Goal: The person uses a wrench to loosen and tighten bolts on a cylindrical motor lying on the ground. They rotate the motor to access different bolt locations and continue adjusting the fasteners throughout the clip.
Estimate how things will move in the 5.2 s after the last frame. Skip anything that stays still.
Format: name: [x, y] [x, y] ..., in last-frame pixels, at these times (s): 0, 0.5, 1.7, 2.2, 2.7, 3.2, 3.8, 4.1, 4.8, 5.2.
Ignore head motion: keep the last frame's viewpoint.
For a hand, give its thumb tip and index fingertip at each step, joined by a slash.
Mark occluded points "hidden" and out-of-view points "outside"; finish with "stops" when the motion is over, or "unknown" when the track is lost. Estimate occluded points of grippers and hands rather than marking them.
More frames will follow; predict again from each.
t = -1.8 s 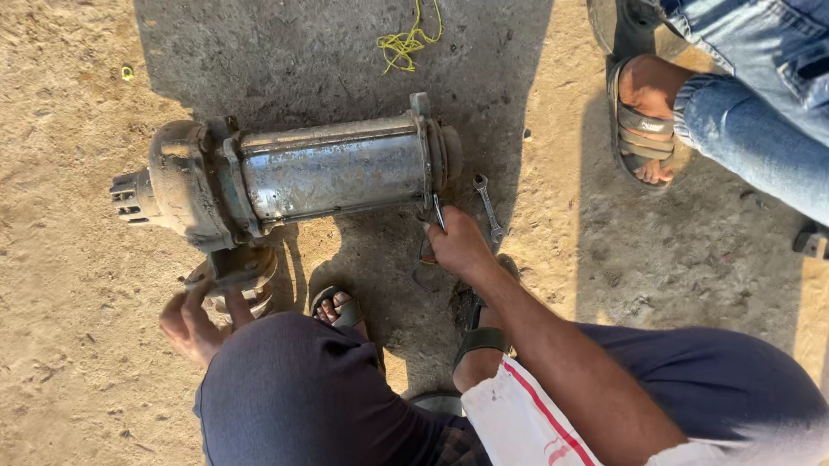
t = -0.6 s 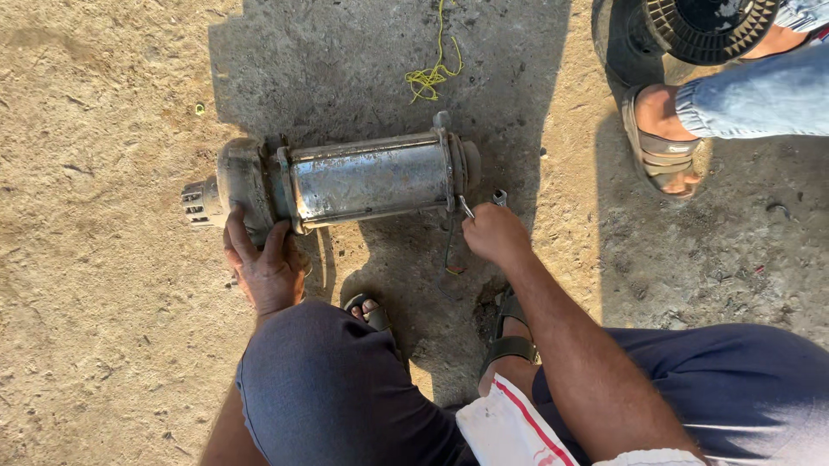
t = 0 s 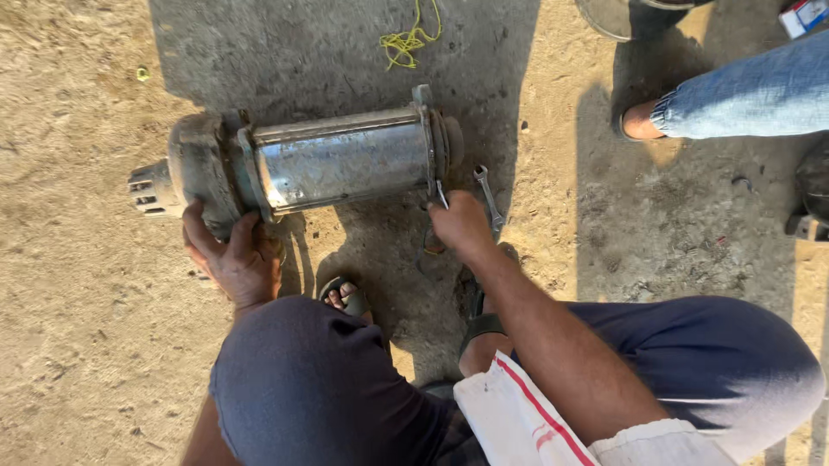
cylindrical steel pump motor: [301, 166] [305, 170] [304, 183] [304, 181] [303, 180] [304, 175] stops
small open-ended wrench: [444, 202] [464, 211] [446, 219] [461, 204] [446, 202] [485, 233] [462, 209] [464, 210] [474, 215] [466, 215]
right hand: [434, 220]/[443, 229] [452, 227]/[463, 229] [445, 218]/[455, 222] [459, 205]/[461, 221] [451, 208]/[454, 224] [470, 230]/[470, 232] [443, 189]/[448, 193] [443, 183]/[448, 197] [444, 180]/[450, 200] [443, 187]/[449, 196]

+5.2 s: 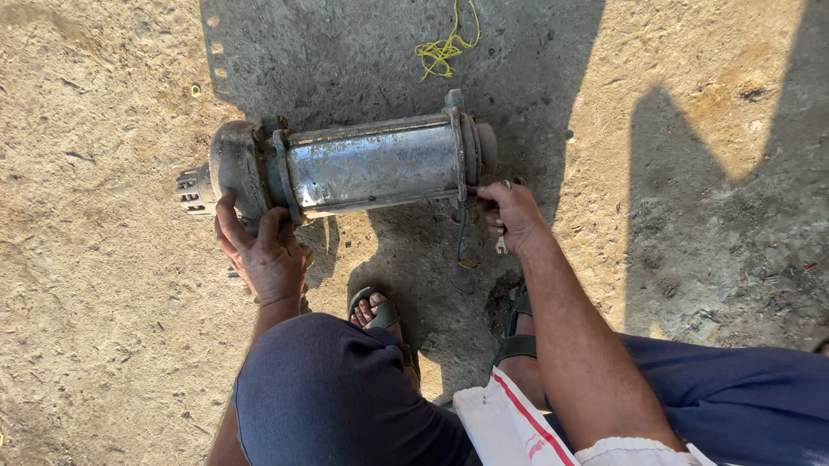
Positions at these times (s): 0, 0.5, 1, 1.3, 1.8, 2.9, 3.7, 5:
small open-ended wrench: [504, 219] [503, 209] [504, 209] [505, 205] [501, 207] [502, 206] [507, 205] [599, 236]
long thin tie bolt: [382, 203] [382, 203] [382, 203] [382, 203] [382, 203] [382, 203] [384, 195] [572, 221]
left hand: [291, 223]/[289, 219] [292, 218]/[292, 220] [295, 224]/[293, 218] [294, 219]/[293, 218] [290, 217]/[292, 216] [294, 216]/[293, 213] [292, 215]/[292, 212] [387, 272]/[379, 259]
right hand: [480, 188]/[486, 198] [479, 184]/[484, 192] [478, 175]/[484, 192] [485, 171]/[483, 194] [476, 182]/[478, 189] [477, 184]/[482, 189] [478, 180]/[484, 185] [631, 204]/[617, 205]

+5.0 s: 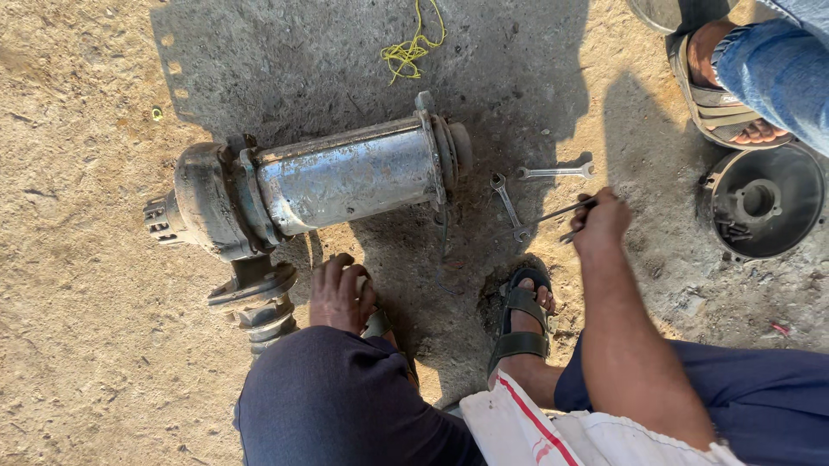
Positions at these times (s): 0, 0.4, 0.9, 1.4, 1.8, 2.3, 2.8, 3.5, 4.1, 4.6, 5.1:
small open-ended wrench: [580, 227] [517, 231] [493, 179] [470, 113] [442, 96] [448, 86] [435, 96] [433, 134] [440, 105] [460, 102] [429, 117]
long thin tie bolt: [551, 215] [448, 279] stops
left hand: [371, 284]/[362, 271] [394, 295]/[386, 277] [210, 187]/[202, 181] [245, 162]/[247, 147] [243, 162]/[242, 147] [245, 160]/[244, 148] stops
right hand: [608, 192]/[595, 194] [501, 228]/[506, 227] [475, 185]/[478, 180] [473, 121]/[476, 109] [443, 90]/[445, 79] [443, 68]/[449, 60] [398, 29]/[401, 47] [441, 121]/[439, 134] [423, 16]/[430, 41] [517, 57]/[484, 68] [436, 58]/[426, 91]

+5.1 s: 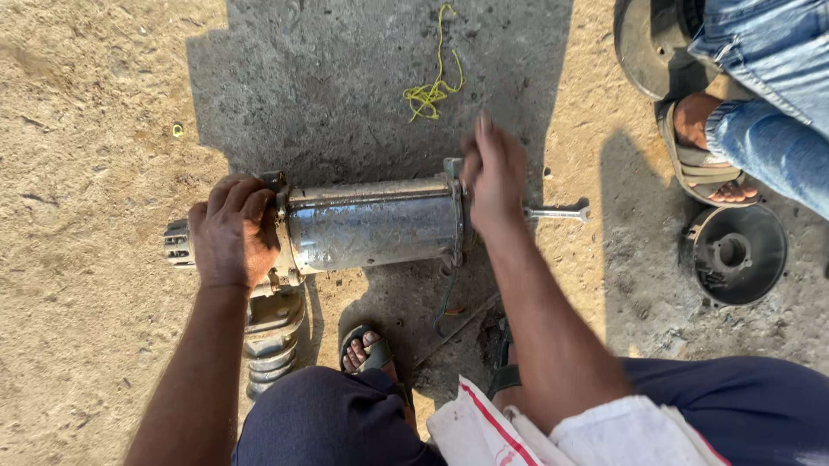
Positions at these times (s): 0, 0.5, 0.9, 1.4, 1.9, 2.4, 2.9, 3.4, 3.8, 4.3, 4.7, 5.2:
small open-ended wrench: [469, 175] [485, 189] [491, 180] [473, 151] [487, 199] [471, 152] [495, 200] [475, 158] [507, 163] [493, 179] [493, 183] [500, 179]
right hand: [483, 121]/[466, 148] [476, 183]/[475, 172] [473, 185]/[473, 182] [479, 60]/[479, 86] [524, 173]/[500, 190] [481, 78]/[462, 106] [529, 167]/[510, 187] [484, 97]/[472, 117] [508, 155]/[499, 160] [475, 192]/[472, 180] stops

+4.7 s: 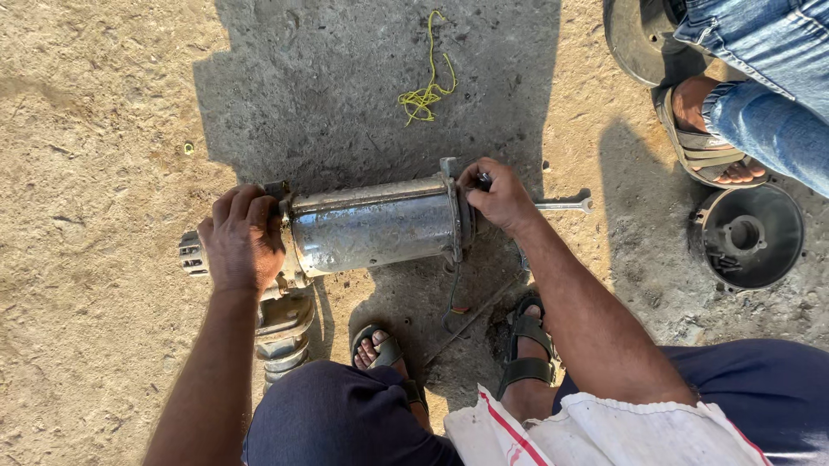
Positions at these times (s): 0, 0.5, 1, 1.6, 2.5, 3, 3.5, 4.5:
cylindrical steel pump motor: [337, 232] [337, 229] [344, 229] [309, 224] [332, 230] [332, 231] [326, 231] [359, 228]
small open-ended wrench: [484, 180] [491, 176] [489, 184] [461, 178] [474, 186] [483, 181] [481, 180] [488, 175]
left hand: [278, 211]/[275, 199] [277, 213]/[275, 202] [284, 210]/[280, 203] [251, 221]/[253, 218] [274, 215]/[271, 216] [273, 217]/[270, 214] [269, 214]/[268, 216] [277, 237]/[281, 194]

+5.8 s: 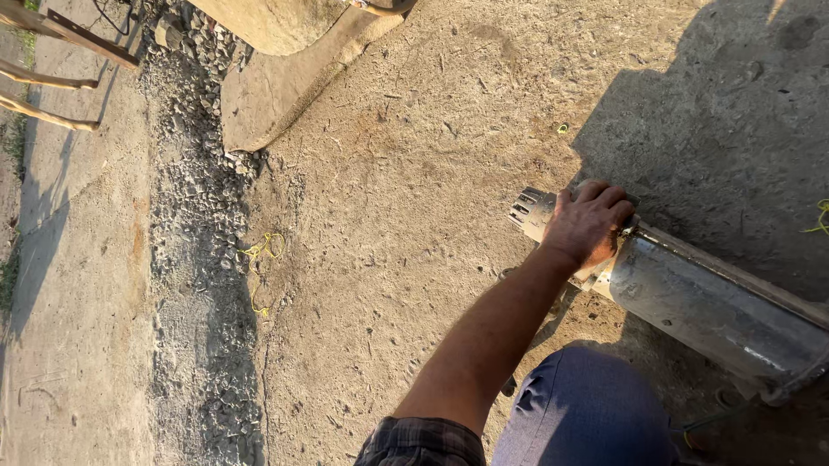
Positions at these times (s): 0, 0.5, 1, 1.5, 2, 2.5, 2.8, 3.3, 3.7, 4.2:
cylindrical steel pump motor: [663, 282] [621, 281] stops
left hand: [600, 232]/[630, 204] [580, 230]/[595, 214] [583, 230]/[595, 219] [596, 226]/[594, 220] [590, 228]/[596, 219] [588, 228]/[597, 219] [586, 227]/[598, 217] [580, 227]/[599, 214] [574, 229]/[599, 208] [565, 234]/[597, 209]

